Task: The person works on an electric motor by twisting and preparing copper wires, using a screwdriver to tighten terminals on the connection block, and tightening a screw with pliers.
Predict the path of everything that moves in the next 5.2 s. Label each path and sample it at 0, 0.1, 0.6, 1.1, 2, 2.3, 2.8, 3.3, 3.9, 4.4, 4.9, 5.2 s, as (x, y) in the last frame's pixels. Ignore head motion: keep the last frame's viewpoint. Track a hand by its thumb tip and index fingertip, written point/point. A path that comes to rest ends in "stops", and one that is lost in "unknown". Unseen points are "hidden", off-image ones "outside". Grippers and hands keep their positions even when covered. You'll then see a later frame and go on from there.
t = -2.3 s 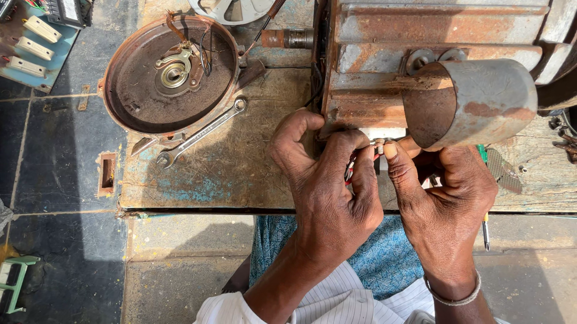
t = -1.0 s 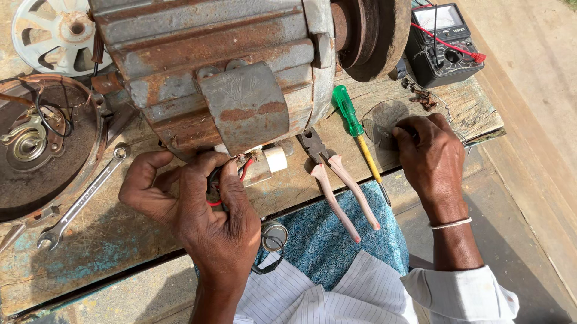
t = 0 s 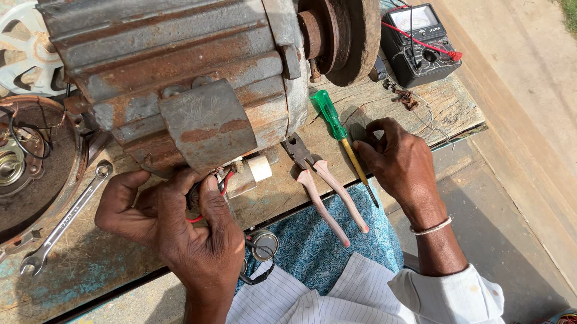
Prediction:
green and yellow screwdriver: (345, 144) (345, 144) (348, 143) (381, 130) stops
pink-handled pliers: (318, 180) (318, 180) (318, 180) (318, 180) (342, 135) (343, 130) (331, 145) stops
bunch of red and black wires: (207, 195) (206, 195) (209, 194) (205, 198) (211, 196) (207, 197) (210, 184) stops
left hand: (207, 177)/(198, 174) (208, 175)/(198, 171) (208, 176)/(197, 175) (204, 183)/(194, 175) (210, 177)/(204, 171) (210, 181)/(199, 175) (226, 188)/(206, 179) (225, 189)/(210, 176) (224, 188)/(212, 176) (223, 194)/(221, 177) (222, 191)/(214, 175) (224, 189)/(213, 178)
right hand: (358, 145)/(371, 129) (370, 140)/(385, 124) (345, 162)/(363, 153) (382, 139)/(393, 139) (355, 142)/(372, 134) (363, 136)/(374, 128) (262, 182)/(263, 157) (238, 190)/(240, 166) (237, 188)/(238, 165) (246, 180)/(240, 168) stops

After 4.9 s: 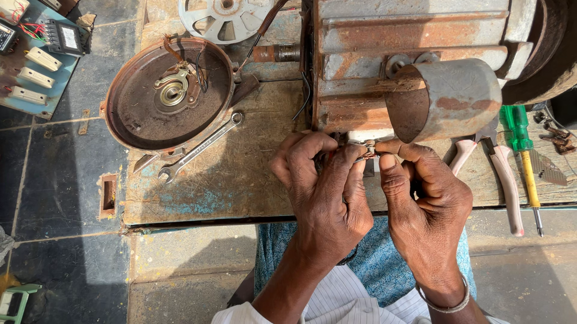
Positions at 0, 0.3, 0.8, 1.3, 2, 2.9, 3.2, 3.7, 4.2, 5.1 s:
left hand: (365, 163)/(359, 146) (365, 162)/(359, 148) (363, 165)/(362, 149) (362, 163)/(361, 146) (361, 165)/(359, 147) (356, 166)/(359, 150) (356, 165)/(358, 147) (354, 169)/(353, 152) (346, 170)/(348, 154) (339, 178)/(349, 157)
right hand: (383, 161)/(384, 148) (381, 163)/(383, 147) (380, 163)/(383, 148) (374, 161)/(378, 151) (368, 161)/(383, 155) (395, 190)/(403, 191) (407, 184)/(408, 177) (371, 170)/(380, 145) (367, 171)/(377, 155) (360, 172)/(368, 157)

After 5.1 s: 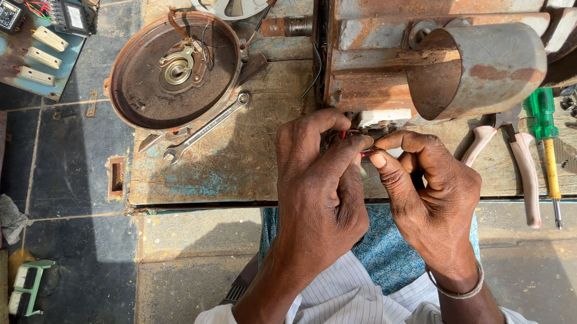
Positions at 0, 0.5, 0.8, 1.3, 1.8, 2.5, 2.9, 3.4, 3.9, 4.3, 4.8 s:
bunch of red and black wires: (359, 146) (361, 144) (363, 145) (374, 142) (385, 139) (379, 146) (380, 142) (380, 142) (366, 154) (371, 147) (378, 139)
left hand: (353, 163)/(365, 140) (379, 163)/(374, 133) (378, 159)/(372, 140) (386, 150)/(377, 147) (375, 153)/(371, 147) (375, 153)/(371, 141) (379, 148)/(371, 139) (382, 148)/(377, 133) (381, 143)/(375, 132) (381, 144)/(375, 130) (386, 145)/(377, 134)
right hand: (375, 157)/(384, 141) (388, 146)/(398, 136) (388, 145)/(397, 138) (394, 146)/(402, 137) (402, 142)/(408, 138) (394, 153)/(405, 141) (392, 147)/(401, 136) (393, 146)/(401, 144) (393, 146)/(399, 136) (393, 141)/(406, 140) (395, 143)/(412, 137)

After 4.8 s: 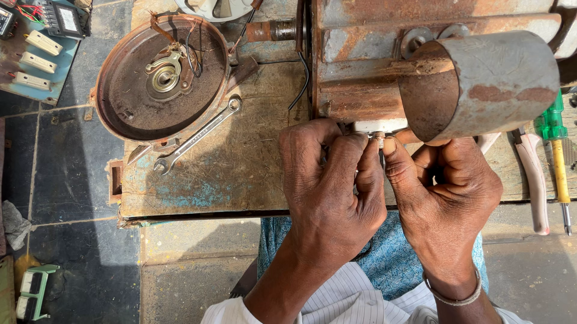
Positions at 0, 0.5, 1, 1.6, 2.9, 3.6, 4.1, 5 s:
small metal nut: hidden hidden (424, 178) hidden hidden (379, 138) (376, 136) (373, 138)
bunch of red and black wires: (370, 141) (371, 149) (368, 147) (365, 145) (359, 152) (346, 163) (344, 161) (341, 164)
left hand: (377, 147)/(367, 137) (373, 143)/(364, 128) (368, 143)/(364, 127) (371, 147)/(363, 123) (369, 141)/(364, 133) (364, 141)/(361, 124) (370, 145)/(365, 125) (362, 147)/(358, 132)
right hand: (388, 144)/(406, 137) (482, 135)/(427, 142) (490, 157)/(417, 139) (410, 184)/(412, 175) (406, 178)/(406, 170) (378, 152)/(387, 142) (375, 146)/(386, 135) (369, 144)/(388, 137)

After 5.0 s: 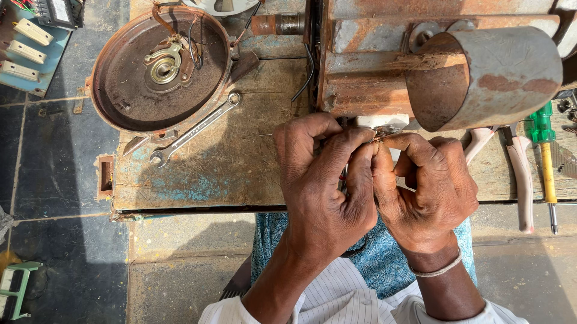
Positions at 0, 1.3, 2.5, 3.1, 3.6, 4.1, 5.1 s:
small metal nut: (378, 140) (380, 138) hidden (409, 181) (405, 172) (385, 149) (386, 145)
bunch of red and black wires: (346, 164) hidden (360, 146) (359, 148) (360, 148) (348, 149) (347, 148)
left hand: (368, 148)/(365, 132) (376, 158)/(373, 128) (372, 152)/(376, 127) (370, 153)/(375, 126) (372, 153)/(376, 128) (373, 157)/(373, 133) (375, 158)/(373, 133)
right hand: (373, 145)/(393, 138) (376, 145)/(396, 131) (428, 180)/(401, 170) (423, 182)/(396, 167) (414, 174)/(407, 159) (388, 155)/(397, 138) (384, 151)/(396, 146)

